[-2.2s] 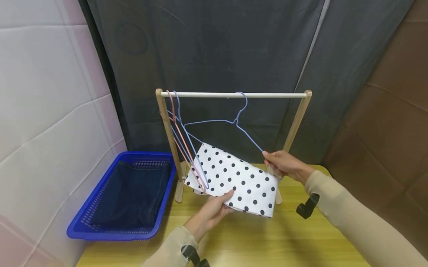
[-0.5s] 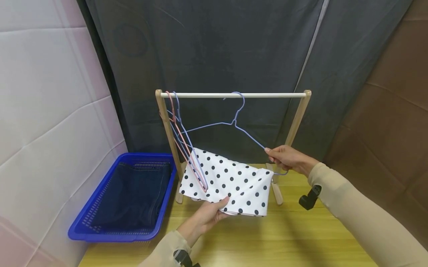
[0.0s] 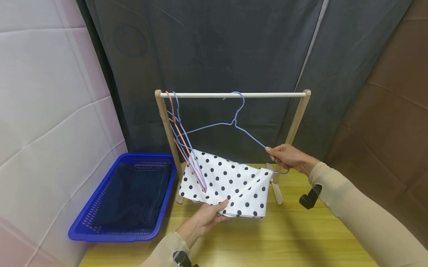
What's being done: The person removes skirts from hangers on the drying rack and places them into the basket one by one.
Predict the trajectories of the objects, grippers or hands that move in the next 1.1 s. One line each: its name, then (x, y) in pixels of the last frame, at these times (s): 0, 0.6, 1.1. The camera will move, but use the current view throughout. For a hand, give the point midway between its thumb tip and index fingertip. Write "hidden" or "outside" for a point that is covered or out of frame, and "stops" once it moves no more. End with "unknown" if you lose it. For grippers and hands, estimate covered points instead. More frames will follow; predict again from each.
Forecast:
white polka-dot skirt: (226, 185) (223, 180) (224, 175)

